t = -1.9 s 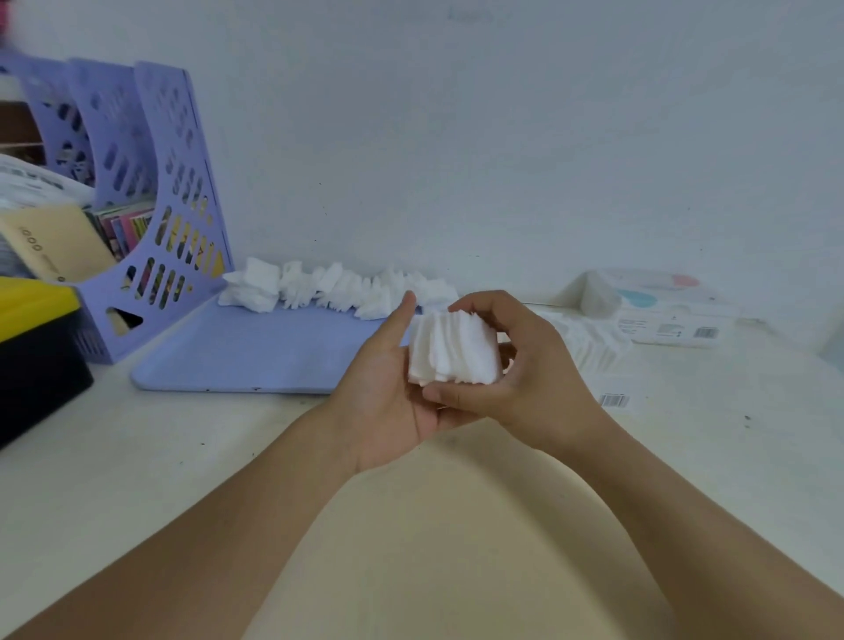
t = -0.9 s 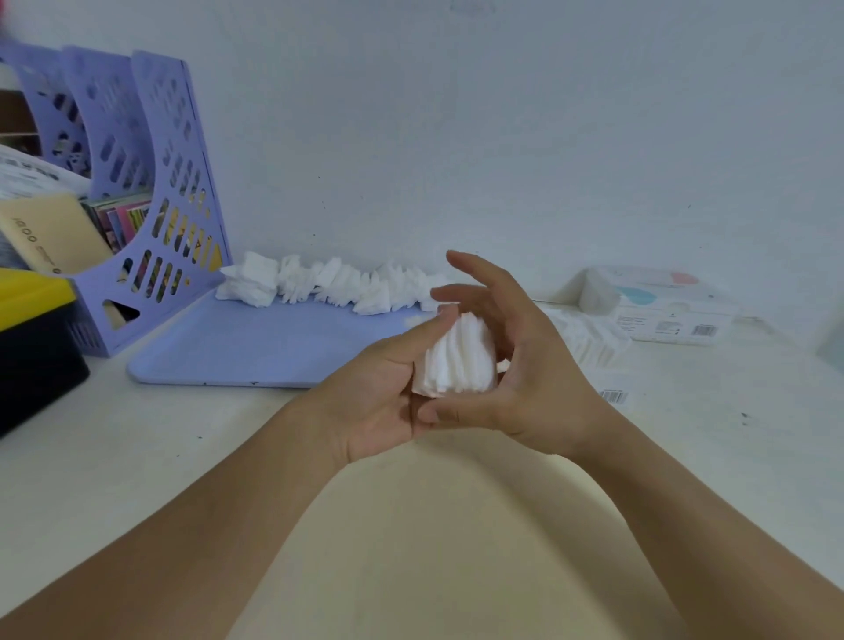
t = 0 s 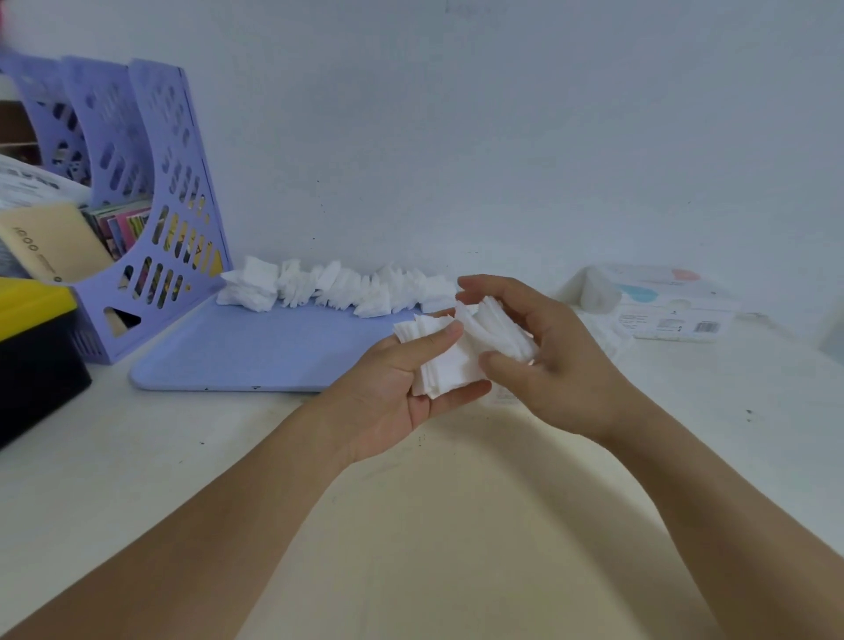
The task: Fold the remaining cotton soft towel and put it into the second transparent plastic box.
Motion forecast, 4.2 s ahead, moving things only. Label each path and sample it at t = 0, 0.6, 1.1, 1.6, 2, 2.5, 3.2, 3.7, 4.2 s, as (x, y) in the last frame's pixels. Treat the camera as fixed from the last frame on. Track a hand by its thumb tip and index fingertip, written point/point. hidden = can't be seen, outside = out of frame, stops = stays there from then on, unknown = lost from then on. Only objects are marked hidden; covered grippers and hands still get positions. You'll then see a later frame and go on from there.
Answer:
thick stack of white cotton pads: (464, 348) (451, 354) (470, 374) (464, 377) (455, 373) (528, 289) (482, 301) (507, 331) (501, 350)
left hand: (463, 325)/(480, 321) (456, 311)/(490, 314) (473, 319)/(509, 334) (481, 344)/(502, 355) (511, 408)/(518, 374) (478, 356)/(459, 311) (473, 368)/(488, 359) (470, 368)/(487, 362) (484, 377)/(486, 365)
right hand: (489, 358)/(464, 285) (454, 370)/(445, 295) (444, 422)/(437, 304) (442, 437)/(433, 303) (439, 447)/(422, 313) (532, 278)/(522, 281) (471, 285)/(470, 311) (496, 313)/(506, 324) (491, 352)/(495, 336)

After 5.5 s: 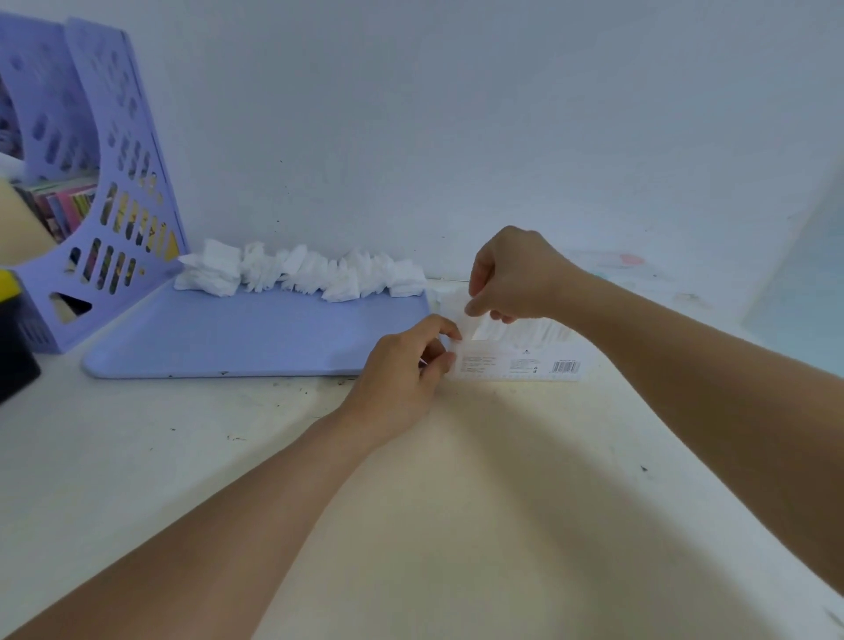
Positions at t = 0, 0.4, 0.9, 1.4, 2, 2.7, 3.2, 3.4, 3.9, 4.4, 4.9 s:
stack of white cotton pads: (406, 278) (406, 278) (406, 278) (406, 278) (394, 278) (398, 314) (386, 338) (385, 339) (380, 305) (374, 293) (375, 285)
left hand: (447, 352)/(457, 340) (446, 351)/(456, 343) (446, 355)/(461, 339) (437, 347)/(456, 334) (342, 318)/(337, 297) (355, 325)/(347, 303) (379, 311)/(368, 305) (396, 342)/(380, 309) (375, 314)/(355, 277) (363, 296)/(358, 291) (362, 276)/(370, 274)
right hand: (469, 314)/(477, 299) (461, 334)/(446, 342) (465, 263)/(447, 254) (432, 312)/(437, 277) (414, 300)/(405, 267) (403, 331)/(409, 307) (388, 357)/(381, 324) (388, 357)/(368, 316) (379, 309)/(368, 279) (393, 296)/(383, 275) (384, 298)/(376, 281)

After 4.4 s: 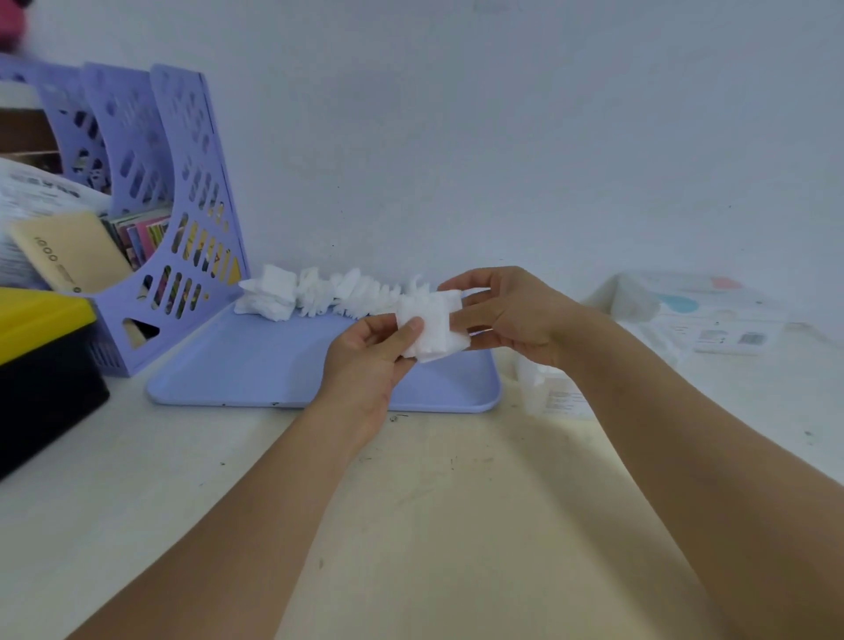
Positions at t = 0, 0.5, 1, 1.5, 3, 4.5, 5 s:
stack of white cotton pads: (431, 323) (432, 315) (416, 319) (383, 312) (413, 337) (446, 332) (453, 327)
left hand: (418, 325)/(412, 319) (418, 305)/(426, 301) (407, 313)/(408, 315) (395, 304)/(383, 298) (417, 326)/(413, 320) (440, 329)/(436, 323) (443, 334)/(447, 313)
right hand: (450, 325)/(439, 302) (440, 327)/(431, 309) (434, 306)/(420, 301) (418, 278)/(434, 279) (457, 290)/(434, 273) (498, 269)/(484, 249) (453, 316)/(439, 297)

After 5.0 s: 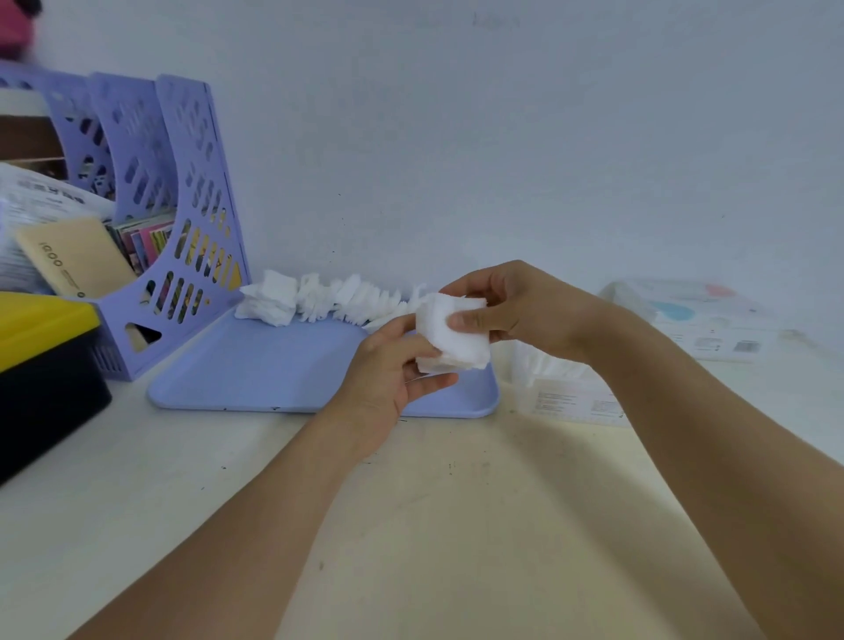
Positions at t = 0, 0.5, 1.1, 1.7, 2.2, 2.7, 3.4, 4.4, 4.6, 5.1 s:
left hand: (442, 340)/(446, 320) (455, 340)/(440, 296) (444, 335)/(440, 297) (440, 341)/(440, 303) (435, 334)/(439, 310) (441, 325)/(443, 317) (462, 349)/(443, 321) (462, 357)/(455, 319) (458, 351)/(460, 321) (438, 327)/(456, 318)
right hand: (452, 323)/(438, 304) (471, 306)/(446, 294) (476, 311)/(452, 284) (467, 313)/(453, 307) (476, 294)/(464, 285) (446, 308)/(438, 294) (458, 298)/(449, 301) (463, 305)/(454, 299) stops

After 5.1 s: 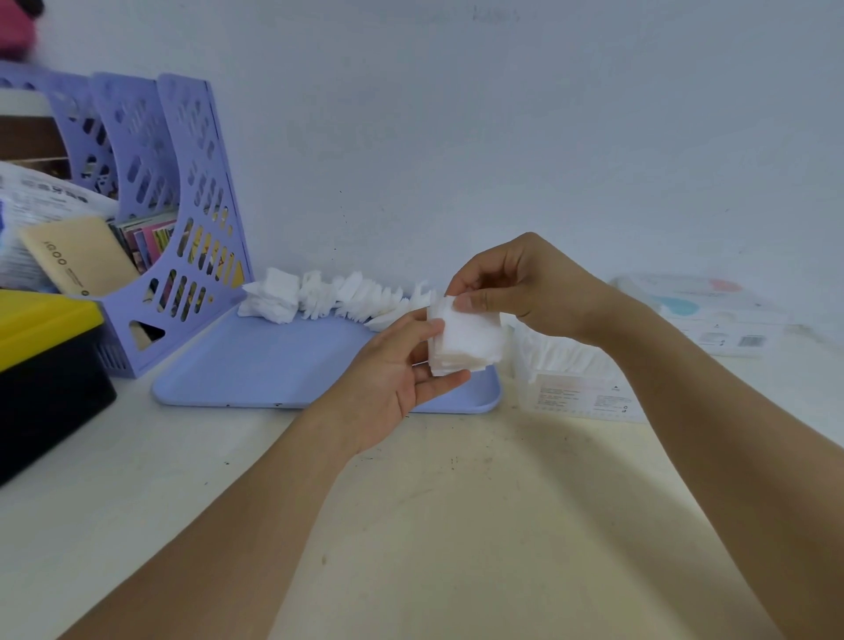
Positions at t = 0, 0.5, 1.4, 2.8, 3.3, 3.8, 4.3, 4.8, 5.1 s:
stack of white cotton pads: (464, 337) (463, 336) (455, 338) (450, 332) (415, 315) (413, 318) (410, 320) (438, 327) (498, 309)
left hand: (440, 322)/(457, 314) (437, 324)/(455, 319) (435, 335)/(450, 316) (440, 329)/(441, 320) (410, 312)/(409, 302) (397, 308)/(413, 306) (396, 308)/(411, 301) (441, 329)/(403, 285) (482, 305)/(452, 275)
right hand: (462, 299)/(453, 295) (455, 299)/(450, 289) (448, 322)/(436, 303) (466, 267)/(459, 266) (425, 301)/(441, 299) (424, 311)/(441, 325) (416, 266)/(433, 264) (425, 327)/(425, 304) (466, 284)/(495, 317)

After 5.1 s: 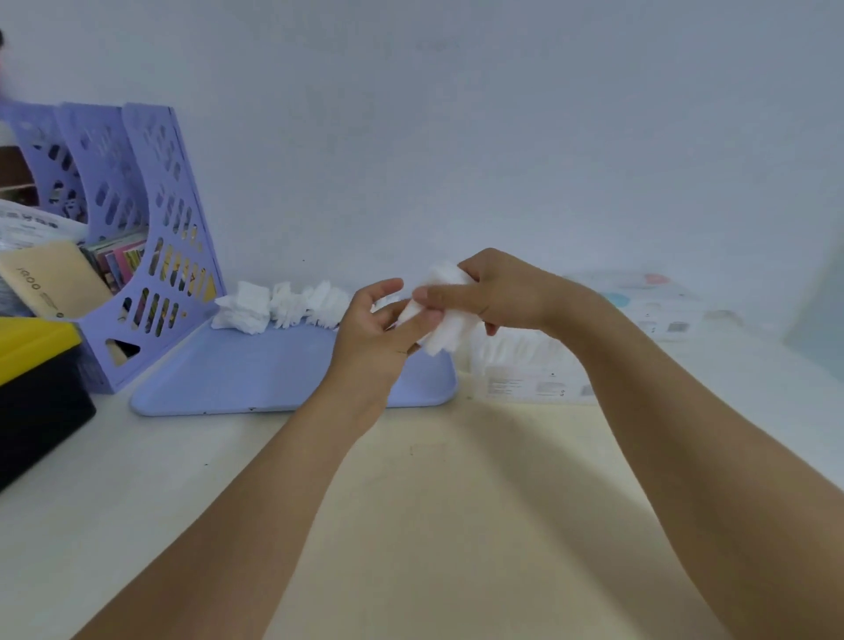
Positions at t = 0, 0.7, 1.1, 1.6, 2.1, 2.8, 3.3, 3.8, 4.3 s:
stack of white cotton pads: (444, 311) (590, 339) (578, 360) (571, 354) hidden hidden hidden hidden hidden
small bunch of white cotton pads: hidden (373, 315) (373, 315) (373, 315) (373, 315) (359, 323) (376, 320) (366, 325) (356, 338)
left hand: (431, 308)/(405, 283) (525, 391)/(504, 357) (502, 374)/(493, 372) (502, 373)/(493, 371) (492, 368)/(485, 368) (319, 353)/(327, 340) (320, 348)/(327, 337) (354, 319)/(370, 321) (350, 331)/(355, 324)
right hand: (414, 291)/(443, 318) (578, 324)/(588, 343) (554, 355)/(602, 342) (548, 307)/(602, 311) (543, 349)/(529, 364) (353, 315)/(377, 311) (384, 320)/(391, 310) (360, 326)/(369, 323) (421, 283)/(413, 291)

